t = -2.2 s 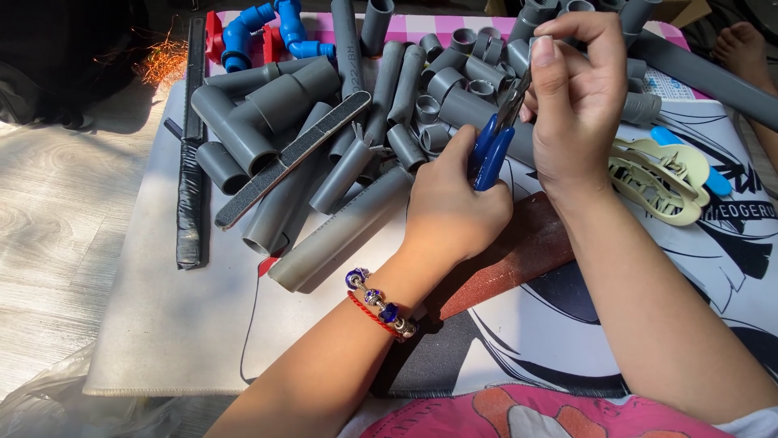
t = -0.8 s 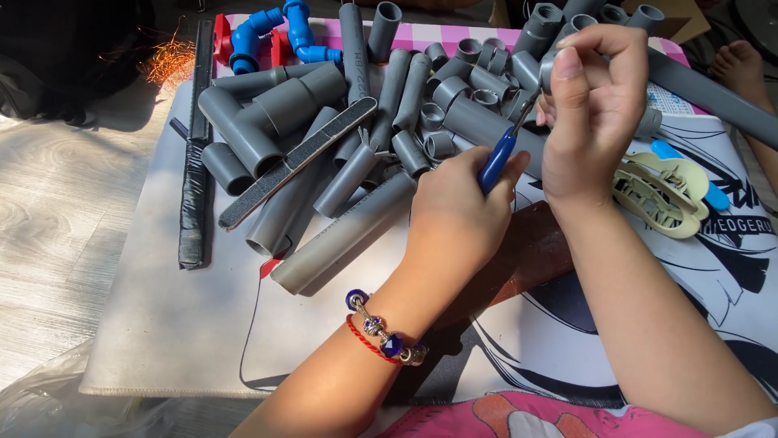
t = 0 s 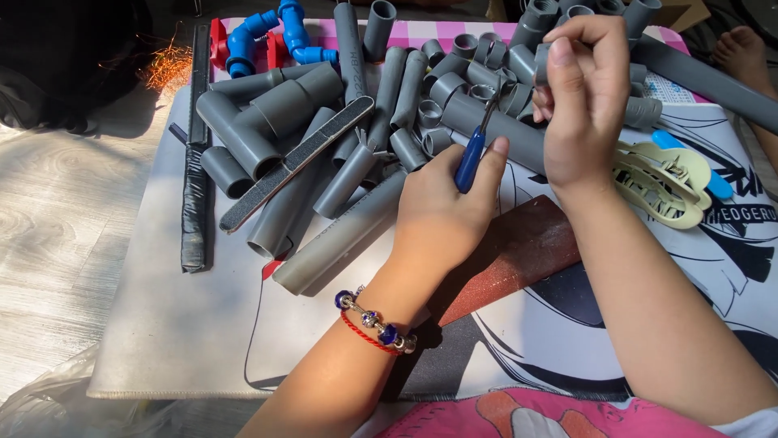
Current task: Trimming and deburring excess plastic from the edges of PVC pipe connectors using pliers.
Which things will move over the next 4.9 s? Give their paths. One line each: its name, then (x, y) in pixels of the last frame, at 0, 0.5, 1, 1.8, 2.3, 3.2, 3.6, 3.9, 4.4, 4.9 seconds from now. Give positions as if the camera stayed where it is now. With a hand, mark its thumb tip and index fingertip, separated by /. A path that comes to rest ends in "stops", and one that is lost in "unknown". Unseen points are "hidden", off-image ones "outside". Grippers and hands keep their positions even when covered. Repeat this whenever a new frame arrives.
short gray PVC ring connector: (543, 64) (518, 85) (521, 83) (519, 72) (521, 69) (533, 78) (525, 78) (523, 79) (522, 77) (523, 72)
left hand: (502, 149)/(487, 189) (497, 160)/(494, 164) (492, 155)/(498, 157) (493, 159)/(500, 148) (495, 158)/(504, 141) (505, 164)/(506, 151) (499, 162)/(503, 148) stops
right hand: (558, 51)/(555, 43) (534, 71)/(525, 64) (540, 69)/(529, 64) (519, 82)/(534, 54) (520, 74)/(534, 51) (544, 70)/(538, 58) (528, 84)/(535, 58) (530, 104)/(536, 59) (522, 95)/(534, 59) (532, 81)/(536, 53)

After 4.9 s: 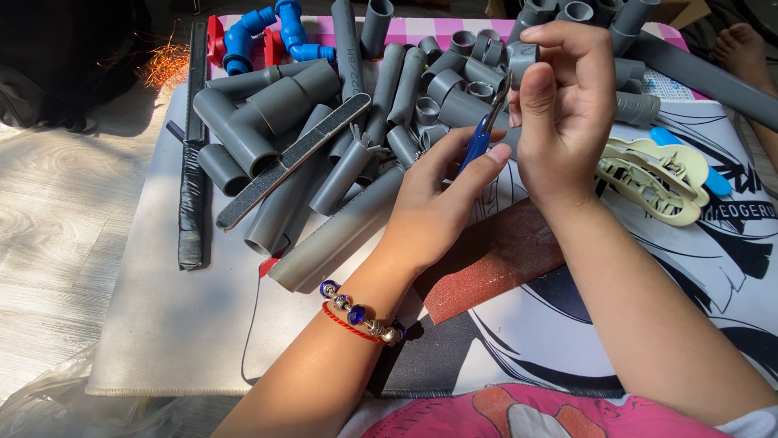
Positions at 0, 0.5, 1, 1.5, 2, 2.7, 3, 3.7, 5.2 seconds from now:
blue-handled cutting pliers: (483, 129) (481, 124) (482, 124) (480, 128) (481, 127) (483, 127) (485, 127) (491, 141) (494, 142)
left hand: (496, 155)/(502, 140) (492, 150)/(501, 140) (493, 149)/(503, 140) (493, 149)/(495, 150) (494, 149)/(500, 147) (490, 150)/(505, 133) (490, 153)/(507, 131) (503, 162)/(514, 133) (508, 175)/(512, 126)
right hand: (530, 71)/(534, 43) (524, 75)/(533, 41) (517, 71)/(534, 41) (517, 71)/(530, 47) (522, 68)/(528, 49) (529, 68)/(534, 43) (526, 70)/(534, 41) (534, 62)/(534, 45) (538, 53)/(536, 48)

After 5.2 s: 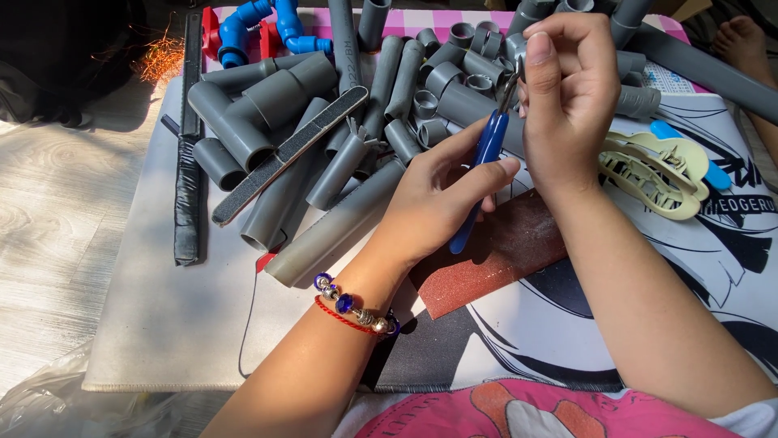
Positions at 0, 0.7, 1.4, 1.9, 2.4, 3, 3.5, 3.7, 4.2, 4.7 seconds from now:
blue-handled cutting pliers: (492, 136) (495, 135) (480, 134) (477, 135) (476, 136) (482, 134) (484, 130) (479, 129) (480, 137) (470, 133)
short gray PVC ring connector: (521, 57) (520, 55) (517, 58) (519, 62) (520, 62) (531, 61) (529, 62) (521, 66) (491, 105) (480, 97)
left hand: (506, 170)/(511, 120) (509, 174)/(510, 129) (476, 165)/(506, 127) (493, 152)/(500, 143) (502, 157)/(490, 154) (503, 167)/(486, 169) (498, 154)/(491, 170) (491, 156)/(489, 171) (493, 159)/(490, 170) (489, 155)/(489, 158)
right hand: (537, 45)/(535, 39) (538, 45)/(528, 40) (518, 62)/(525, 37) (545, 46)/(525, 41) (543, 51)/(529, 39) (554, 55)/(541, 40) (553, 53)/(541, 38) (545, 58)/(541, 41) (519, 69)/(498, 57) (507, 70)/(485, 49)

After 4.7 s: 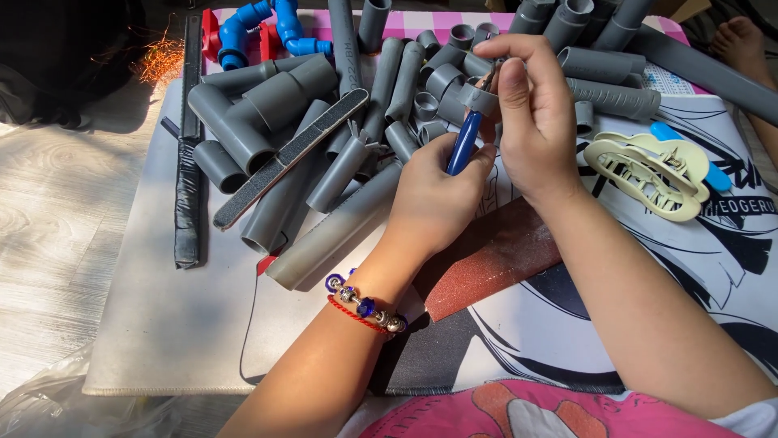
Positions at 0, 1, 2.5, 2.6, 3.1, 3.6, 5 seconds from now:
blue-handled cutting pliers: (468, 134) (472, 128) (485, 133) (485, 134) (480, 134) (476, 135) (486, 136)
short gray PVC ring connector: (478, 99) (515, 48) (527, 52) (527, 53) (518, 54) stops
left hand: (487, 156)/(486, 159) (495, 167)/(497, 137) (497, 178)/(508, 150) (496, 179)/(508, 150) (494, 172)/(506, 148) (491, 162)/(502, 148) (507, 173)/(509, 160)
right hand: (504, 71)/(482, 50) (538, 46)/(518, 26) (553, 34)/(522, 36) (553, 35)/(523, 37) (544, 41)/(528, 34) (536, 43)/(530, 44) (532, 44)/(526, 46)

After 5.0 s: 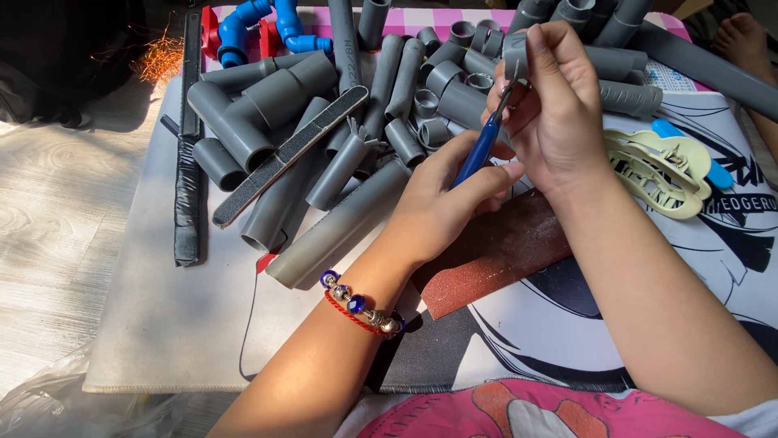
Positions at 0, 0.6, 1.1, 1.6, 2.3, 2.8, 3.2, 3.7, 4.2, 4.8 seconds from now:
blue-handled cutting pliers: (487, 135) (479, 132) (476, 132) (472, 136) (476, 139) (474, 138) (472, 139) (472, 139) (469, 139) (472, 145)
short gray PVC ring connector: (517, 56) (518, 57) (513, 57) (507, 63) (509, 59) (506, 60) stops
left hand: (509, 172)/(511, 159) (502, 165)/(507, 151) (499, 163)/(508, 147) (507, 168)/(503, 166) (493, 178)/(515, 162) (501, 178)/(510, 150) (507, 174)/(510, 168) (510, 186)/(512, 157) (503, 166)/(506, 173) (509, 174)/(512, 172)
right hand: (535, 42)/(529, 45) (537, 39)/(534, 46) (534, 41)/(538, 47) (527, 46)/(532, 55) (529, 43)/(532, 47) (525, 43)/(530, 49) (522, 45)/(528, 50) stops

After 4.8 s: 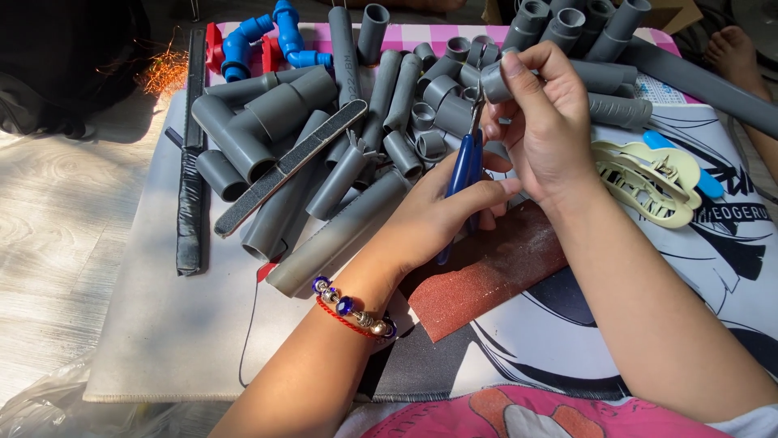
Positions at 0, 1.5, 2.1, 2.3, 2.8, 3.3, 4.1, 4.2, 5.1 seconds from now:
short gray PVC ring connector: (496, 82) (497, 82) (490, 86) (491, 85) (495, 82) (501, 77) (504, 75) stops
left hand: (504, 186)/(507, 184) (495, 188)/(510, 165) (500, 189)/(505, 176) (494, 184)/(493, 184) (503, 176)/(494, 183) (499, 186)/(507, 169) (495, 192)/(508, 161) (495, 192)/(508, 170) (491, 192)/(511, 156)
right hand: (509, 67)/(512, 73) (513, 66)/(518, 70) (506, 69)/(513, 74) (505, 70)/(513, 74) (510, 67)/(516, 70) (514, 61)/(512, 67) (520, 58)/(515, 68) stops

